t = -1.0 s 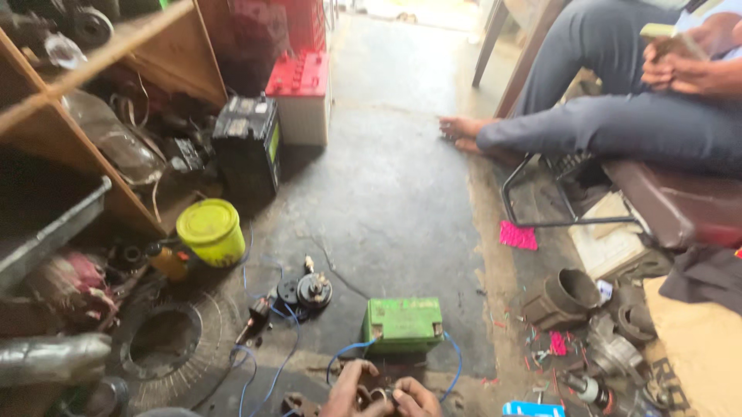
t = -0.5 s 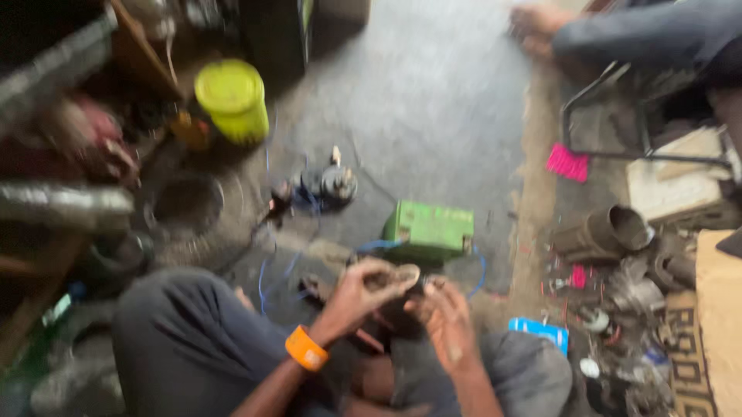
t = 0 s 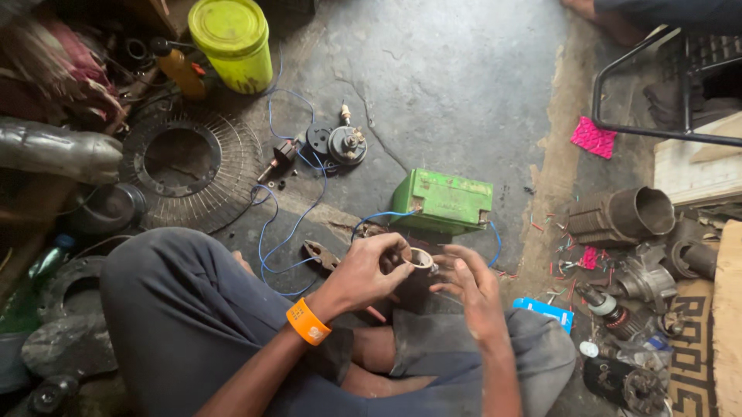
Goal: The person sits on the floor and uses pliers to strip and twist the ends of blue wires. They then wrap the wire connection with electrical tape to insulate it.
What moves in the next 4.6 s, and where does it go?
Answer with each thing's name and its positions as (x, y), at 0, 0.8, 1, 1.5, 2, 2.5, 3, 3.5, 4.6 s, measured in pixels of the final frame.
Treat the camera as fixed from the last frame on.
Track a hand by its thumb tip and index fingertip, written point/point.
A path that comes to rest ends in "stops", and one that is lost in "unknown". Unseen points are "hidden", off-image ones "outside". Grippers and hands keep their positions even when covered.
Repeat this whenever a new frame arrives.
roll of black electrical tape: (419, 261) (421, 250) (410, 243) (396, 228) (394, 207) (394, 209) (413, 234) (418, 232) hidden
left hand: (409, 268)/(403, 259) (403, 243)/(405, 247) (408, 250)/(409, 260) (404, 239)/(404, 241) (395, 223)/(392, 221) (402, 231)/(395, 225) (413, 268)/(419, 253) (414, 256)/(413, 243) (403, 291)/(396, 277)
right hand: (460, 260)/(446, 251) (437, 268)/(429, 276) (429, 269)/(420, 274) (421, 274)/(416, 282) (422, 283)/(415, 292) (417, 287)/(409, 285) (443, 274)/(441, 242) (420, 255)/(411, 244) (383, 397)/(377, 370)

